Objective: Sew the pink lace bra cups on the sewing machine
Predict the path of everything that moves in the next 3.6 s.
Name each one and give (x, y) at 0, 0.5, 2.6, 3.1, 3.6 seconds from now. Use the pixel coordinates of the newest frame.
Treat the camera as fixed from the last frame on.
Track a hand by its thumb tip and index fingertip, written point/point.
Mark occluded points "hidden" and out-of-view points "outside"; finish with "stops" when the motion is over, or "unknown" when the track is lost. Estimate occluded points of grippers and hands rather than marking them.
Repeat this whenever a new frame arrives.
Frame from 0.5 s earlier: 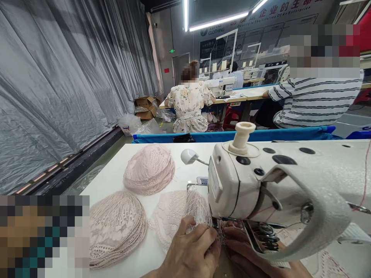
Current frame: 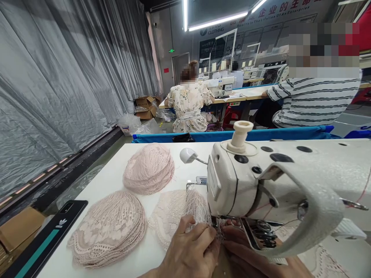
left hand: (217, 240)/(219, 244) (226, 261)/(218, 243) stops

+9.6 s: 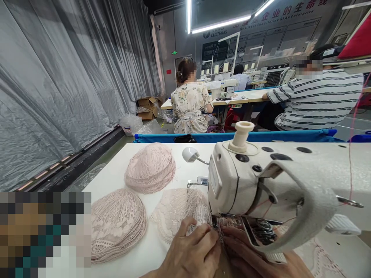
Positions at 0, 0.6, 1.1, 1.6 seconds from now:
left hand: (218, 243)/(222, 242) (220, 251)/(221, 243) (230, 266)/(223, 243) (229, 259)/(224, 244)

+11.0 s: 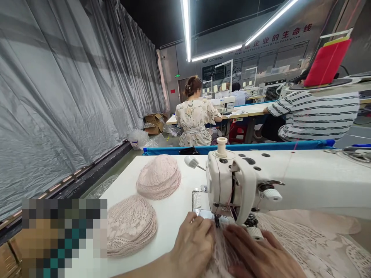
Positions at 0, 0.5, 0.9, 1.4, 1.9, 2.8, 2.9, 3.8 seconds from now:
pink lace bra cup piece: (222, 251) (226, 239) (225, 240) (226, 242) (222, 230) (221, 227) (221, 227) (210, 205)
left hand: (212, 233)/(213, 235) outside/(222, 272) (219, 263)/(224, 271) (221, 258)/(220, 273) (218, 250)/(218, 257) (218, 241)/(214, 240) (213, 238)/(214, 242) (205, 218)/(210, 225)
right hand: (230, 253)/(223, 232) outside/(233, 277) unknown

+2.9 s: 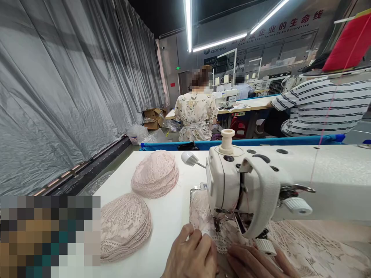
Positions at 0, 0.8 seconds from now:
pink lace bra cup piece: (220, 232) (209, 207)
left hand: (211, 245)/(212, 248) (203, 221)/(208, 229)

